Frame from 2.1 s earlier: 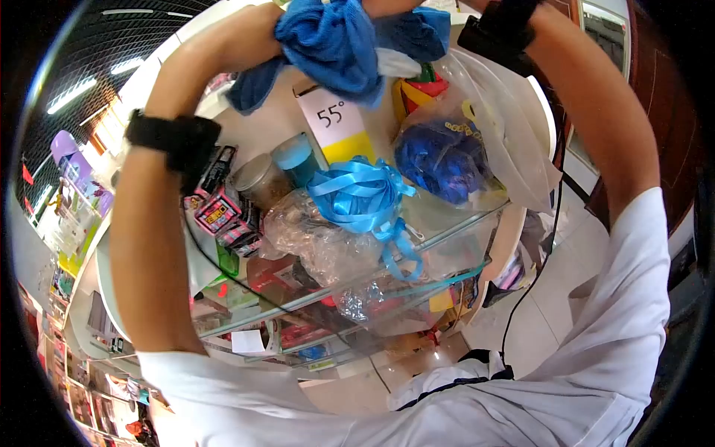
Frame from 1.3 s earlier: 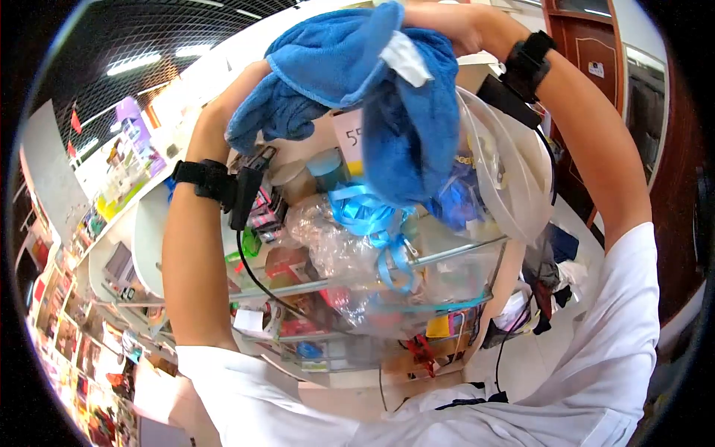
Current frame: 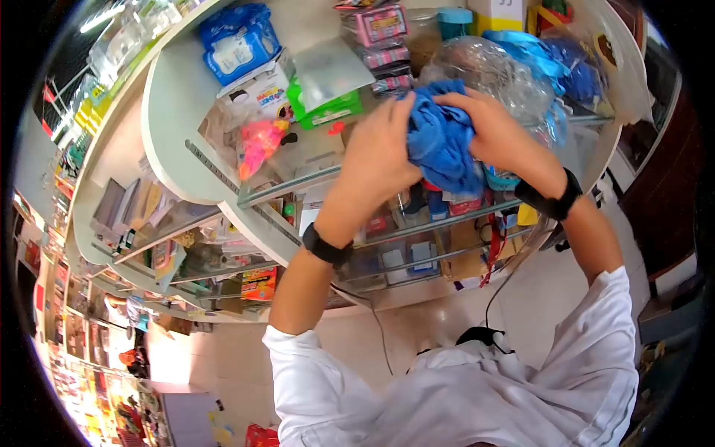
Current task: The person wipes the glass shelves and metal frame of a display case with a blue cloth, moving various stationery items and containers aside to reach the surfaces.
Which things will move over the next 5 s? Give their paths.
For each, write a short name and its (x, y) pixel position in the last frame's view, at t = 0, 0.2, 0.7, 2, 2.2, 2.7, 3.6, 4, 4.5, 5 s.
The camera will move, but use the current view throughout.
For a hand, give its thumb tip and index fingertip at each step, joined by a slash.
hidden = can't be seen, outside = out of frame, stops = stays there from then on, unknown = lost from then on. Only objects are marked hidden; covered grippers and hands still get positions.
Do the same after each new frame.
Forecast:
blue cleaning cloth: (441, 136) (414, 150) (443, 147) (471, 246) (463, 210) (444, 230) (466, 223) (454, 235) (431, 246) (432, 249)
left hand: (406, 148)/(413, 94) (389, 161)/(386, 118) (419, 154)/(422, 115) (452, 257)/(456, 236) (450, 217)/(452, 195) (435, 237)/(435, 215) (452, 226)/(456, 211) (437, 237)/(445, 221) (415, 239)/(423, 226) (412, 250)/(418, 234)
right hand: (452, 128)/(432, 95) (418, 145)/(404, 112) (446, 144)/(443, 116) (474, 259)/(467, 223) (471, 219)/(462, 195) (462, 237)/(449, 215) (476, 231)/(471, 210) (465, 242)/(456, 220) (441, 247)/(437, 225) (433, 254)/(435, 234)

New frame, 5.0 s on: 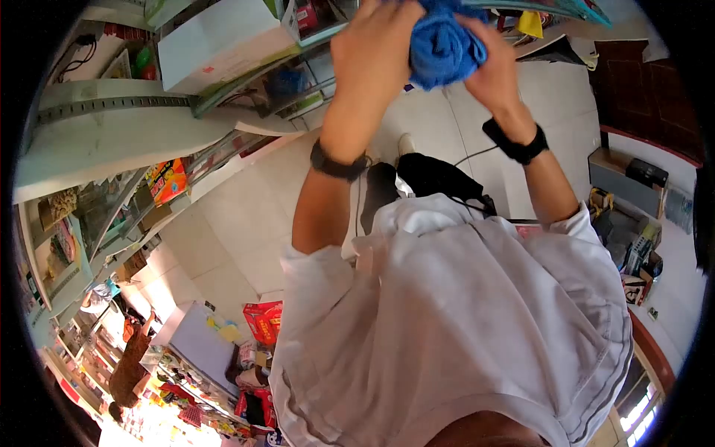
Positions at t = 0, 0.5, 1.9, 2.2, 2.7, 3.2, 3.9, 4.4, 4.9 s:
blue cleaning cloth: (442, 47) (388, 110) (415, 60) (382, 51) (428, 154) (271, 180) (136, 186) (147, 181) (197, 231)
left hand: (403, 48)/(417, 20) (375, 117)/(368, 96) (410, 72)/(407, 52) (380, 59)/(367, 46) (420, 151)/(419, 135) (279, 193)/(244, 180) (149, 163)/(114, 160) (158, 167)/(140, 156) (203, 227)/(169, 209)
right hand: (440, 55)/(444, 22) (399, 112)/(387, 74) (426, 64)/(417, 51) (398, 48)/(391, 40) (435, 145)/(425, 134) (284, 199)/(263, 157) (118, 212)/(92, 123) (133, 203)/(108, 137) (194, 241)/(167, 195)

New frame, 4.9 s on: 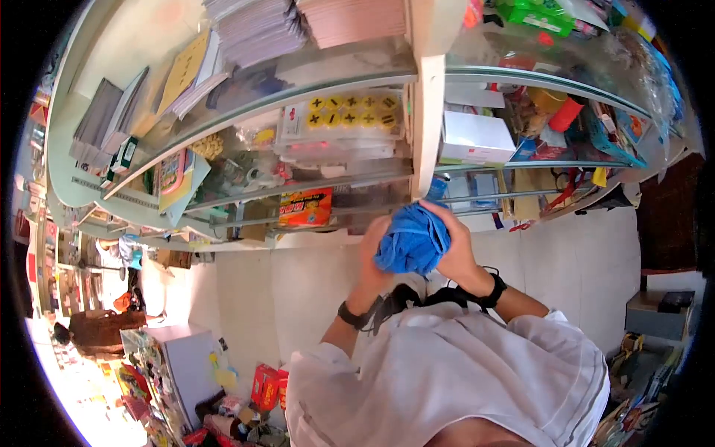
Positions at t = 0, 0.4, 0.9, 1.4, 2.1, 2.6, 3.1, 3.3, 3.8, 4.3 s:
blue cleaning cloth: (412, 239) (289, 195) (242, 191) (225, 192) (243, 202) (339, 245) (368, 216) (356, 208) (398, 219) (410, 210)
left hand: (404, 243)/(391, 214) (279, 202)/(272, 175) (235, 196)/(232, 171) (224, 192)/(221, 170) (243, 205)/(239, 182) (332, 242)/(337, 223) (358, 218)/(360, 202) (350, 212)/(350, 197) (394, 213)/(394, 195) (405, 205)/(404, 193)
right hand: (410, 243)/(421, 200) (300, 206)/(280, 171) (249, 196)/(239, 168) (237, 200)/(224, 167) (253, 207)/(242, 182) (343, 248)/(347, 224) (373, 218)/(373, 203) (365, 210)/(362, 196) (400, 220)/(416, 206) (411, 206)/(432, 198)

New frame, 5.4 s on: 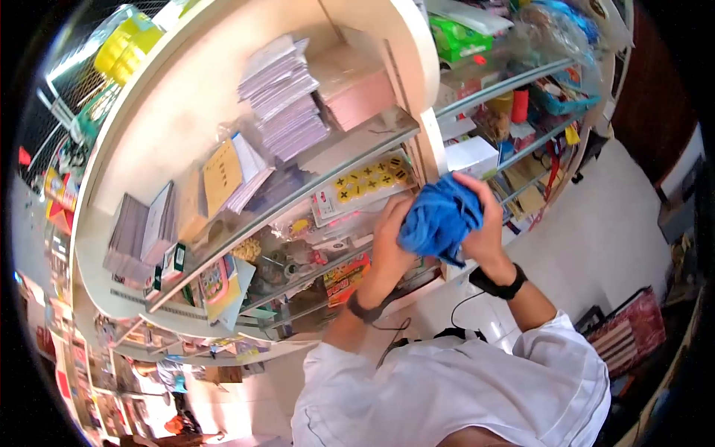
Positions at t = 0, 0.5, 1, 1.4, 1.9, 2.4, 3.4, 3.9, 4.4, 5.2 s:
blue cleaning cloth: (441, 219) (337, 163) (295, 202) (323, 214) (208, 272) (283, 321) (274, 301) (293, 276) (291, 273) (299, 276)
left hand: (423, 218)/(415, 192) (310, 168)/(306, 144) (272, 200)/(266, 186) (287, 205)/(287, 194) (201, 266)/(190, 252) (283, 317)/(270, 296) (268, 299)/(262, 285) (282, 274)/(279, 261) (281, 275)/(281, 256) (295, 287)/(286, 272)
right hand: (438, 210)/(454, 171) (349, 157)/(343, 125) (301, 182)/(295, 159) (328, 199)/(315, 172) (211, 264)/(198, 240) (277, 315)/(276, 290) (277, 291)/(265, 280) (300, 281)/(285, 254) (292, 268)/(283, 250) (306, 282)/(298, 263)

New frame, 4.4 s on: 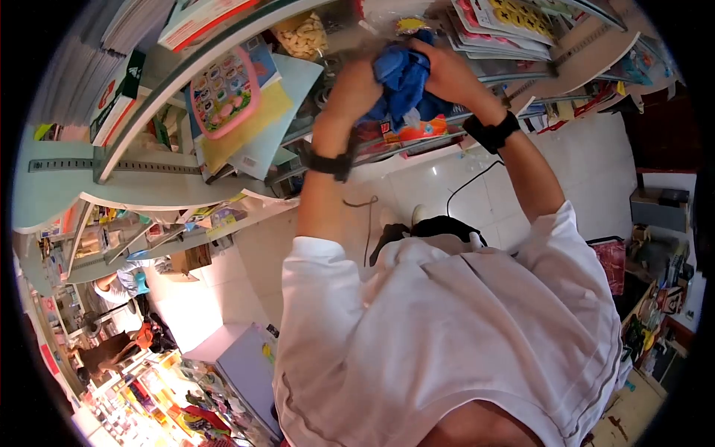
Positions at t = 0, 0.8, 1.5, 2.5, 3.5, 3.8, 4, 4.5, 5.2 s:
blue cleaning cloth: (402, 80) (421, 87) (405, 94) (378, 77) (407, 167) (335, 155) (343, 146) (318, 162) (320, 217)
left hand: (381, 83)/(385, 54) (409, 101)/(402, 76) (383, 111)/(378, 80) (370, 93)/(358, 65) (403, 187)/(389, 149) (338, 172)/(321, 153) (340, 159)/(331, 138) (319, 174)/(305, 157) (320, 232)/(307, 212)
right hand: (408, 73)/(402, 45) (427, 98)/(427, 68) (410, 112)/(411, 80) (393, 85)/(384, 57) (414, 171)/(406, 142) (350, 162)/(336, 140) (355, 152)/(344, 131) (329, 162)/(321, 145) (328, 223)/(315, 203)

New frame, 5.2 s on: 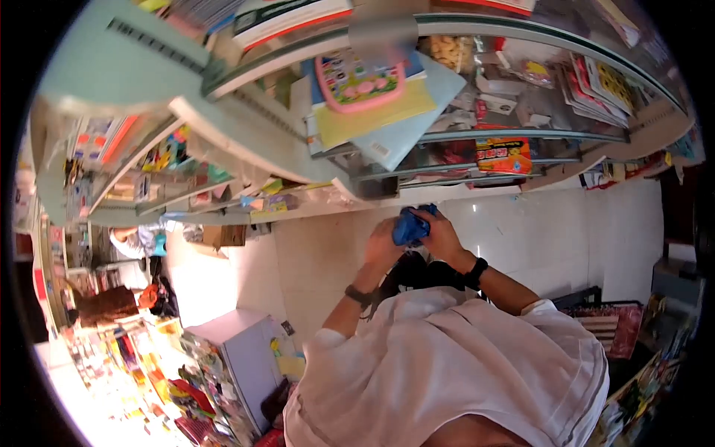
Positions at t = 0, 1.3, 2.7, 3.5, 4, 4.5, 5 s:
blue cleaning cloth: (411, 226) (262, 182) (155, 196) (163, 199) (158, 196) (157, 194) (178, 189)
left hand: (407, 241)/(398, 218) (263, 195)/(225, 165) (153, 203)/(146, 186) (159, 207)/(154, 191) (155, 202)/(151, 189) (160, 199)/(158, 189) (182, 197)/(174, 181)
right hand: (418, 233)/(411, 210) (266, 181)/(268, 148) (163, 198)/(157, 180) (170, 206)/(164, 189) (164, 199)/(158, 183) (163, 183)/(167, 182) (183, 193)/(181, 181)

